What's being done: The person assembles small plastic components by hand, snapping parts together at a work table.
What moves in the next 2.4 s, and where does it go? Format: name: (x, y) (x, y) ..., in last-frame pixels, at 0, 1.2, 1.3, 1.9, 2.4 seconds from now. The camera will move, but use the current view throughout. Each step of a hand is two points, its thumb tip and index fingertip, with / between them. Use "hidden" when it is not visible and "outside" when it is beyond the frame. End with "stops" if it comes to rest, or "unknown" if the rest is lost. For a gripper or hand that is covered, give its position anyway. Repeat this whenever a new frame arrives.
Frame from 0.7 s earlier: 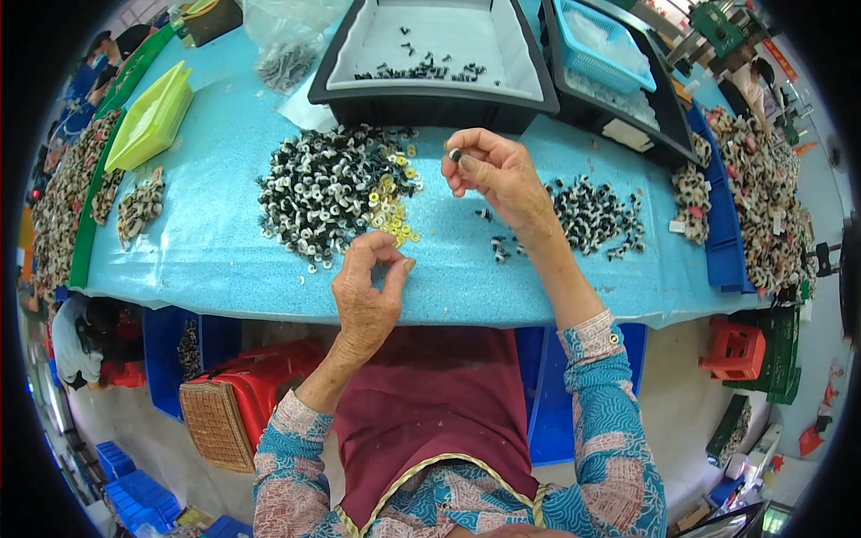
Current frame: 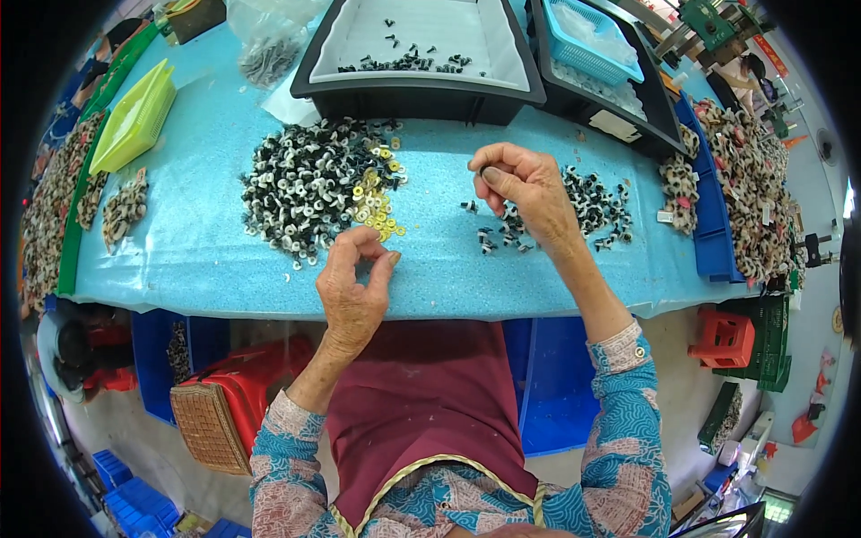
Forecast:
small black plastic pin: hidden (421, 174) (422, 170) (433, 159) (422, 164)
left hand: (390, 256)/(374, 235) (372, 248)/(370, 243) (375, 243)/(374, 238) (409, 189)/(410, 184) (402, 150)/(403, 155)
right hand: (486, 166)/(474, 167) (423, 177)/(425, 168) (424, 175)/(426, 165) (437, 164)/(431, 156) (429, 170)/(425, 163)

